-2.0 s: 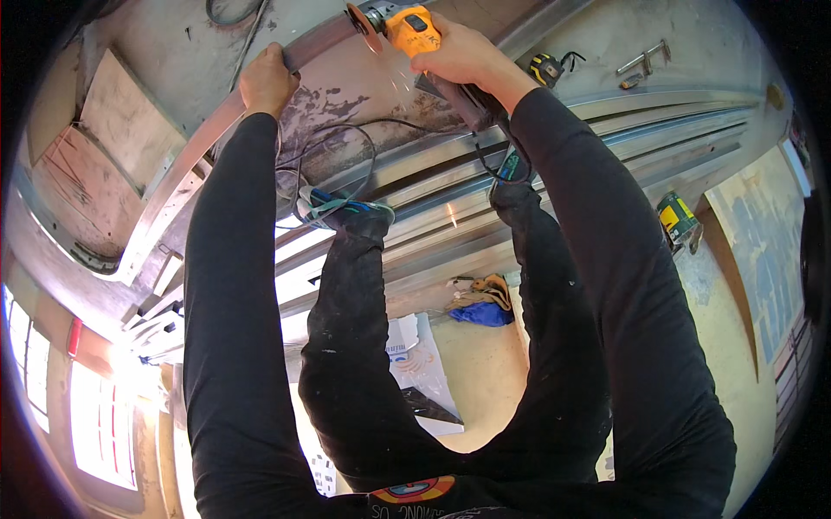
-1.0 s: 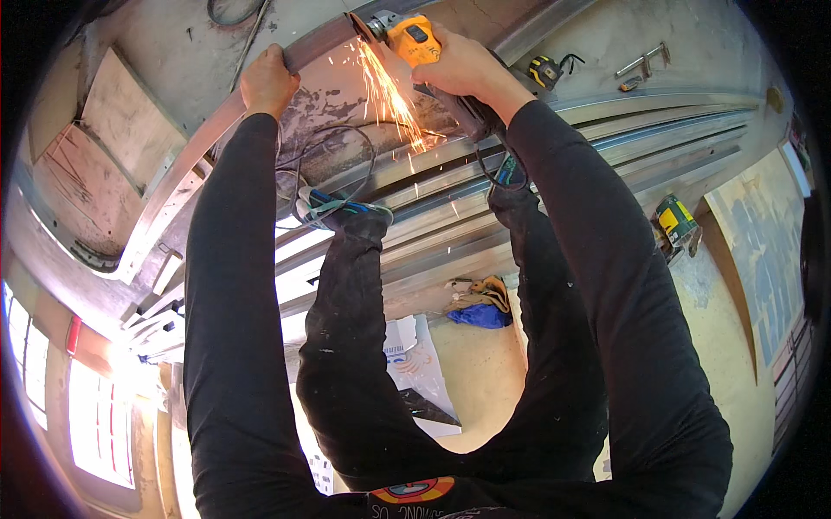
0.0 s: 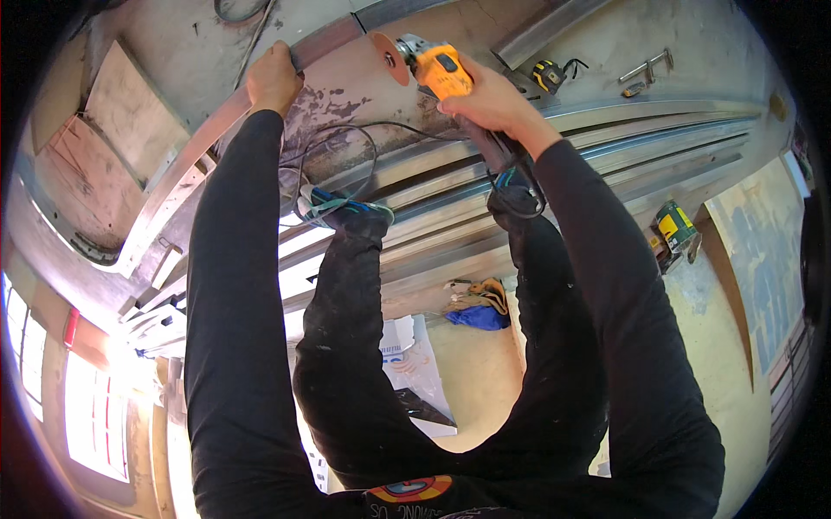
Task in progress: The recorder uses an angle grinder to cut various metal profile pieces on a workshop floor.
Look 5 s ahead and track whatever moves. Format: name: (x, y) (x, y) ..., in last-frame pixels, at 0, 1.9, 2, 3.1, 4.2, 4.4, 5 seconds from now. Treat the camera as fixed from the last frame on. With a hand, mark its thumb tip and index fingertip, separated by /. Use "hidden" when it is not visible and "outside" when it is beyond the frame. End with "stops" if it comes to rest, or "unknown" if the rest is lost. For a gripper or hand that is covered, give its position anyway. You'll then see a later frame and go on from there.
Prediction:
yellow angle grinder: (448, 78) (429, 12) (425, 13) (438, 2) (442, 7) stops
long rectangular metal tube: (208, 134) (247, 116) stops
left hand: (295, 69)/(282, 55) (462, 14)/(451, 15) (462, 12)/(450, 13) (469, 7)/(452, 2) (473, 12)/(461, 9) stops
right hand: (443, 106)/(448, 65) (446, 71)/(464, 12) (445, 70)/(461, 11) (441, 59)/(463, 11) (443, 64)/(472, 14) (441, 66)/(470, 17) (437, 67)/(468, 17)

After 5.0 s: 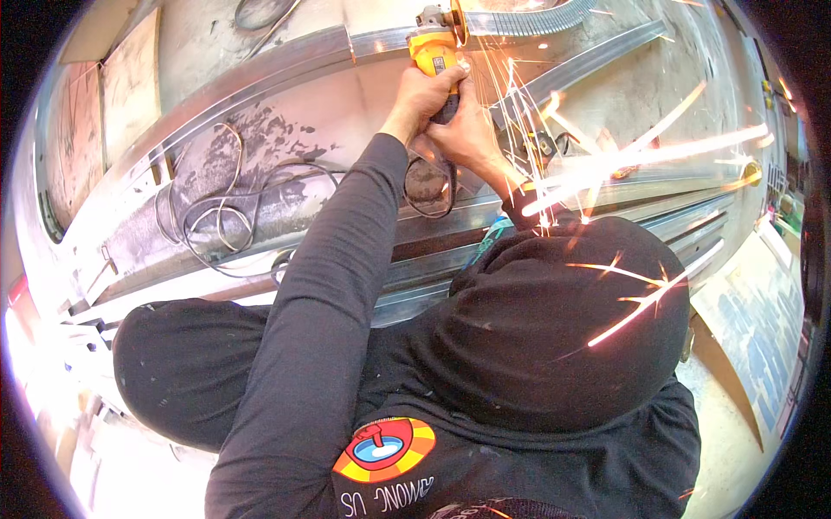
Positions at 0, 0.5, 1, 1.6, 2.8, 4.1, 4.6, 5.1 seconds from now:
yellow angle grinder: (438, 58) (437, 56) (436, 59) (492, 43) (606, 69) (409, 118) (410, 111) (403, 98)
left hand: (466, 65)/(456, 71) (470, 63)/(455, 64) (466, 69)/(452, 70) (516, 73)/(471, 37) (352, 107)/(366, 29) (257, 39)/(257, 43) (271, 36)/(268, 40) (266, 38)/(264, 40)
right hand: (419, 116)/(459, 67) (430, 119)/(466, 69) (429, 120)/(463, 74) (472, 104)/(504, 53) (584, 68)/(577, 72) (397, 138)/(410, 118) (388, 130)/(405, 111) (383, 116)/(396, 99)

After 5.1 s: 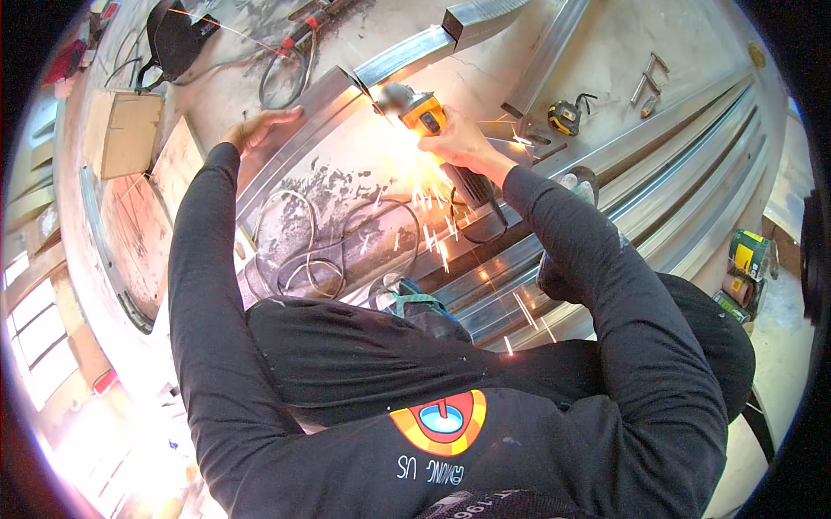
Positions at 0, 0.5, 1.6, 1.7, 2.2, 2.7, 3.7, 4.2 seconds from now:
yellow angle grinder: (428, 121) (423, 120) (419, 116) (422, 118) (427, 120) (417, 118) (412, 115) (414, 111)

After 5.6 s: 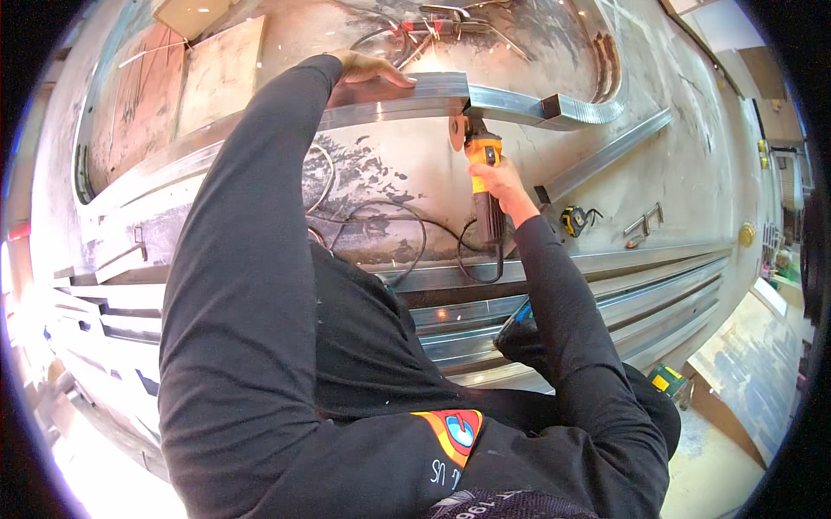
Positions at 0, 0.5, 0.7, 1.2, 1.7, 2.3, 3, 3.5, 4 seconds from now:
yellow angle grinder: (484, 158) (494, 188) (497, 193) (509, 184) (518, 173) (654, 170) (628, 186) (591, 194) (559, 194)
long rectangular metal tube: (325, 113) (337, 118) (344, 116) (345, 116) (346, 117) (346, 106) stops
left hand: (416, 86)/(394, 74) (377, 97)/(373, 101) (372, 99)/(366, 103) (379, 105)/(372, 109) (383, 107)/(374, 110) (491, 134)/(489, 96) (474, 128)/(466, 117) (474, 126)/(469, 113) (475, 124)/(475, 108)
right hand: (470, 171)/(473, 166) (480, 198)/(484, 185) (481, 197)/(484, 184) (497, 185)/(496, 179) (509, 172)/(506, 167) (644, 162)/(638, 165) (627, 180)/(616, 182) (588, 189)/(580, 189) (549, 201)/(545, 191)

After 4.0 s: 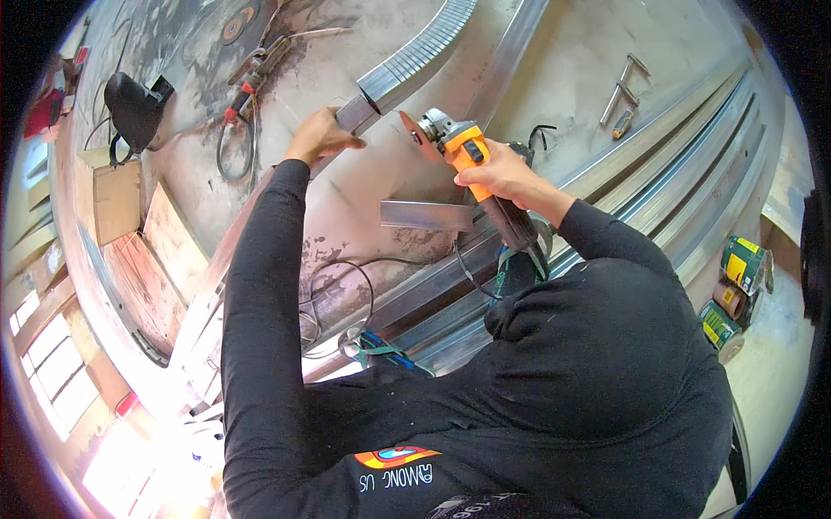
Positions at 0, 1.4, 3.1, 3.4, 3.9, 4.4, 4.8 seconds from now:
yellow angle grinder: (471, 156) (427, 129) (424, 129) (426, 130) (424, 129) (419, 126) (417, 121)
left hand: (345, 145)/(340, 124) (339, 144)/(336, 136) (336, 147)/(332, 134) (335, 146)/(326, 136) (332, 146)/(324, 135) (330, 144)/(322, 129) (327, 142)/(320, 126)
right hand: (458, 177)/(456, 159) (426, 157)/(437, 144) (424, 158)/(437, 149) (423, 158)/(437, 150) (422, 158)/(434, 151) (418, 156)/(432, 148) (416, 153)/(429, 143)

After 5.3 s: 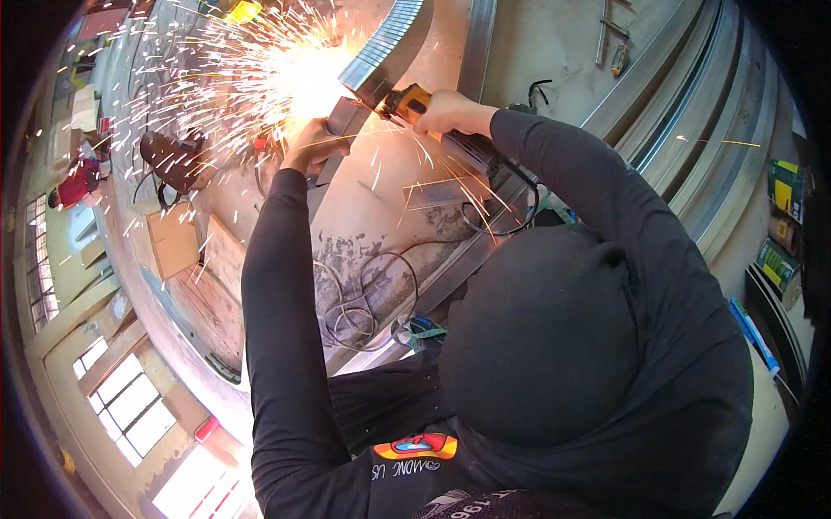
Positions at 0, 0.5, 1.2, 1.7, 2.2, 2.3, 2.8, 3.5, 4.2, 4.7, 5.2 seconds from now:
yellow angle grinder: (415, 106) (420, 107) (478, 124) (503, 108) (515, 95) (513, 92) (520, 84) (529, 84) (395, 163) (389, 172) (388, 165)
short rectangular metal tube: (335, 135) (336, 133) (347, 134) (357, 131) (344, 134) (343, 136) (357, 134) (314, 118) (272, 123) stops
left hand: (346, 150)/(339, 138) (344, 150)/(335, 136) (349, 146)/(346, 135) (374, 143)/(353, 125) (348, 147)/(350, 133) (347, 147)/(352, 137) (358, 134)/(353, 124) (319, 116)/(321, 99) (310, 246)/(282, 225) (305, 235)/(288, 230) (306, 234)/(290, 224)
right hand: (420, 132)/(432, 124) (424, 134)/(437, 125) (472, 151)/(471, 139) (495, 125)/(497, 123) (507, 103)/(507, 104) (508, 101)/(507, 103) (516, 88)/(513, 95) (525, 86)/(520, 93) (391, 184)/(393, 177) (386, 194)/(389, 183) (391, 184)/(394, 175)

